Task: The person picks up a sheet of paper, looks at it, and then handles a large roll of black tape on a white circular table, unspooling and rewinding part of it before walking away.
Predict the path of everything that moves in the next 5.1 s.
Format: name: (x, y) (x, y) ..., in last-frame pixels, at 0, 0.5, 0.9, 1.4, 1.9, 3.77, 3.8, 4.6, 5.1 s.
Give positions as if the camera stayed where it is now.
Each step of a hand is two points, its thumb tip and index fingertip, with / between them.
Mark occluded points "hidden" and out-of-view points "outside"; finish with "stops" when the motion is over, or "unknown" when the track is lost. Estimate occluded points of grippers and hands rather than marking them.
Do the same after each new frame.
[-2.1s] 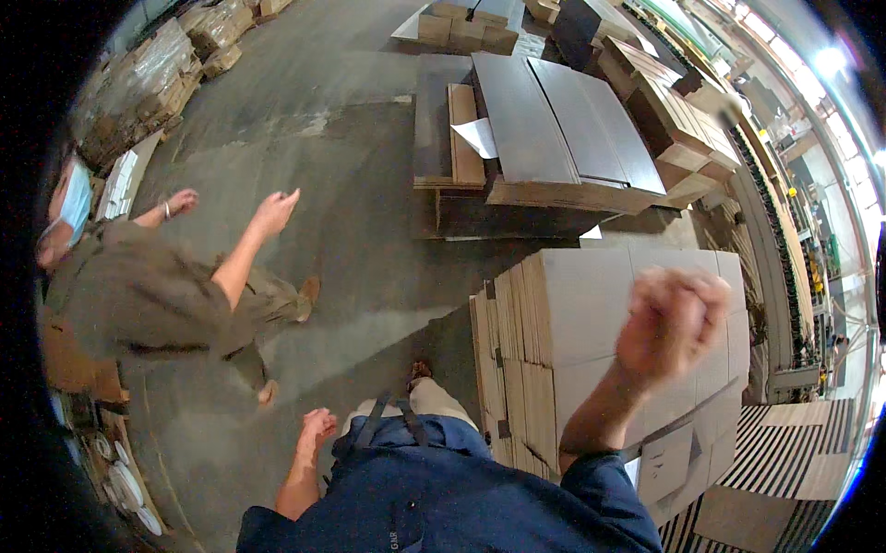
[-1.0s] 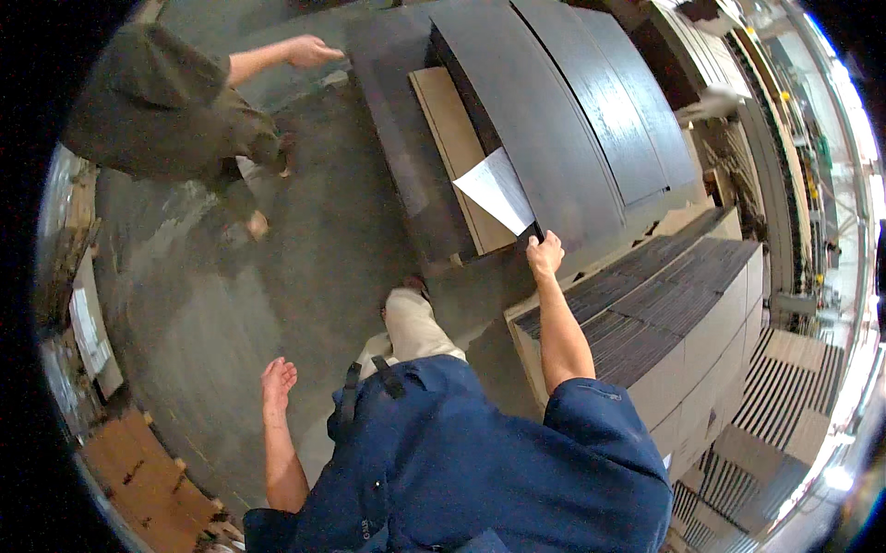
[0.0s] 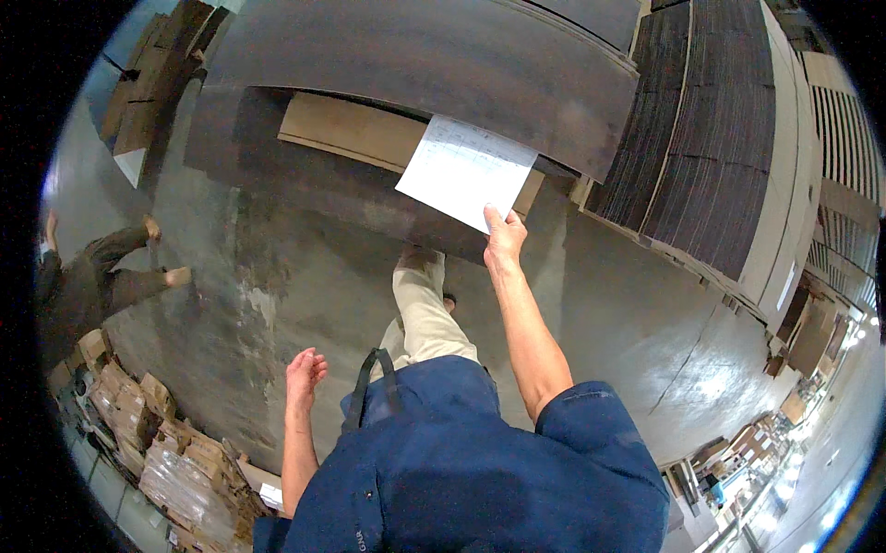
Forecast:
white printed sheet of paper: (467, 170) (467, 175) (465, 179) (467, 182) (452, 197) (177, 343) (177, 344) (186, 346) (188, 339)
left hand: (309, 353)/(314, 349) (317, 361)/(321, 359) (315, 362)/(320, 358) (314, 360)/(318, 357) (328, 363)/(333, 359) (226, 275)/(231, 266) (226, 275)/(231, 265) (226, 273)/(233, 263) (233, 270)/(242, 257)
right hand: (488, 207)/(490, 203) (488, 208)/(491, 202) (483, 216)/(486, 210) (483, 222)/(488, 215) (489, 234)/(487, 227) (292, 216)/(304, 202) (290, 218)/(301, 203) (294, 226)/(303, 211) (296, 231)/(304, 213)

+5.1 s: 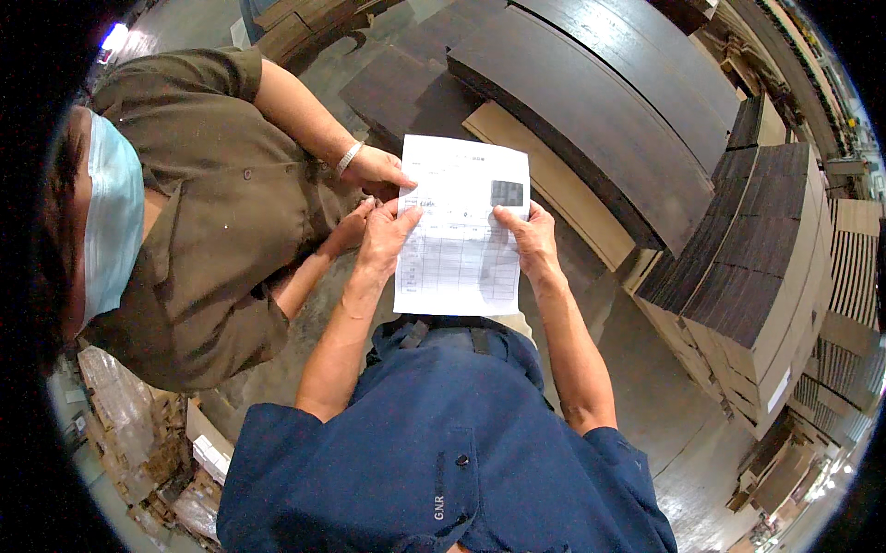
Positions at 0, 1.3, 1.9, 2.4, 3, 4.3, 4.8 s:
white printed sheet of paper: (461, 225) (445, 179) stops
left hand: (420, 210)/(428, 206) (459, 315)/(416, 296) (496, 339)/(488, 319) (501, 325)/(502, 314) (458, 342)/(460, 334) (329, 349)/(325, 353) (362, 310)/(364, 315)
right hand: (497, 212)/(500, 205) (538, 263)/(532, 259) (543, 281)/(537, 281) (599, 267)/(593, 266) (540, 293)/(535, 292) (526, 372)/(560, 366) outside

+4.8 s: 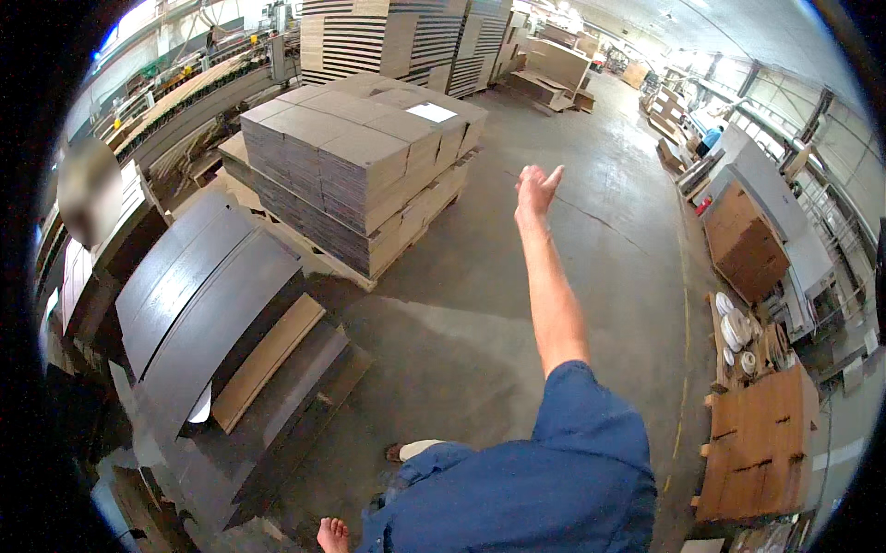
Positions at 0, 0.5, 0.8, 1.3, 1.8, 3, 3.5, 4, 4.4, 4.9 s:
left hand: (326, 519)/(333, 519) (357, 540)/(359, 535) outside outside outside (128, 511)/(131, 511) unknown
right hand: (527, 170)/(562, 169) (422, 443)/(428, 443) (321, 506)/(328, 506) outside (251, 533)/(253, 532) (129, 433)/(134, 435) (88, 396)/(93, 388) (98, 396)/(101, 398) unknown

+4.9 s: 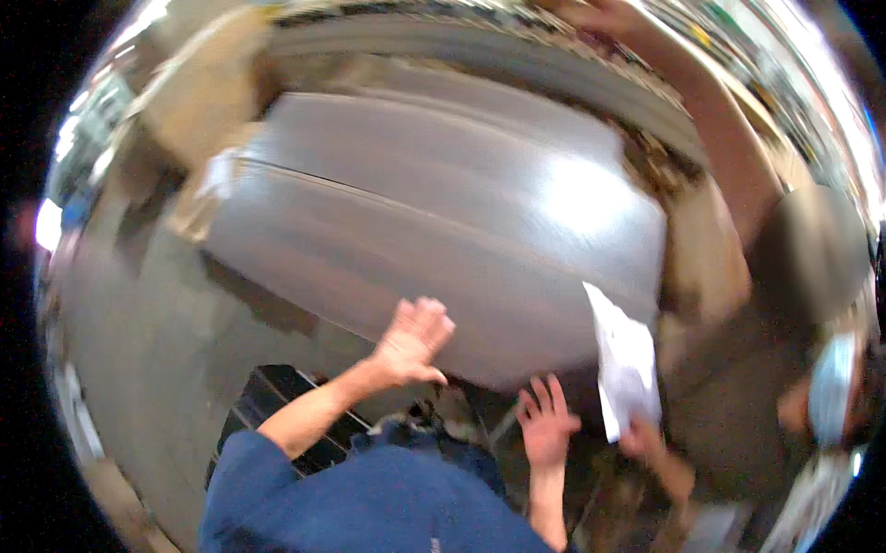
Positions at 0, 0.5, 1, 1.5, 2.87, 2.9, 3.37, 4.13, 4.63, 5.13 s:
left hand: (442, 381)/(446, 323) (441, 369)/(459, 321) (298, 299)/(300, 251) (252, 234)/(240, 214) (219, 300)/(220, 303) (218, 312)/(221, 316) (188, 380)/(190, 381) (143, 344)/(143, 341) (105, 298)/(105, 300) (102, 289)/(102, 291)
right hand: (580, 415)/(552, 378) (507, 357)/(499, 344) (483, 355)/(461, 368) (495, 358)/(479, 371) (371, 275)/(373, 283) (356, 272)/(358, 281) (244, 257)/(250, 265) (126, 212)/(128, 213) (77, 159)/(80, 149) (94, 218)/(99, 218)

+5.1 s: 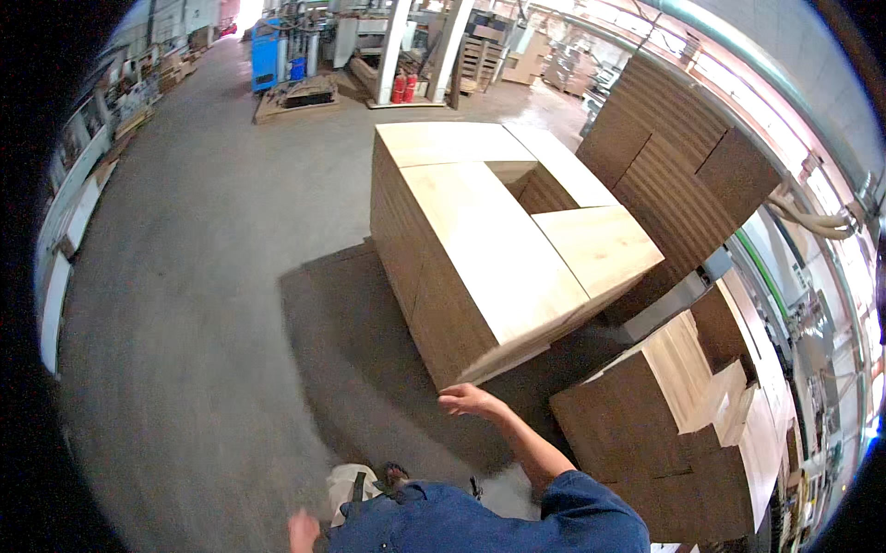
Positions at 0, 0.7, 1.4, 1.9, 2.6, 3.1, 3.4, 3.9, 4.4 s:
left hand: (313, 508)/(311, 513) (269, 205)/(268, 210) (274, 171)/(273, 173) (393, 122)/(390, 125) (413, 138)/(410, 142) (502, 116)/(500, 119) (491, 136)/(489, 138) (508, 132)/(507, 133) (525, 127)/(525, 129)
right hand: (445, 401)/(445, 397) (372, 234)/(376, 239) (381, 125)/(382, 129) (420, 135)/(419, 141) (507, 120)/(506, 124) (533, 123)/(530, 125) (552, 124)/(550, 127) (562, 126)/(561, 129) (566, 134)/(565, 136)

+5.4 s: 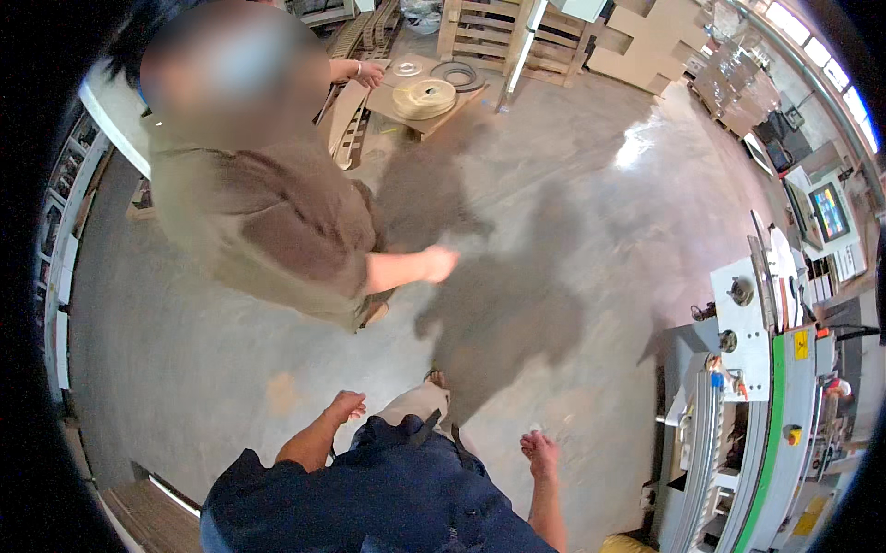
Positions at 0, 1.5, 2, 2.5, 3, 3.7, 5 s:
left hand: (366, 396)/(364, 402) (455, 157)/(454, 163) (511, 171)/(510, 172) (602, 137)/(601, 138) (678, 149)/(676, 148) (727, 193)/(725, 192) (789, 249)/(791, 254)
right hand: (535, 432)/(531, 433) (529, 318)/(523, 322) (632, 245)/(625, 248) (667, 215)/(663, 215) (683, 210)/(680, 208) (769, 222)/(768, 227) (783, 293)/(786, 296)

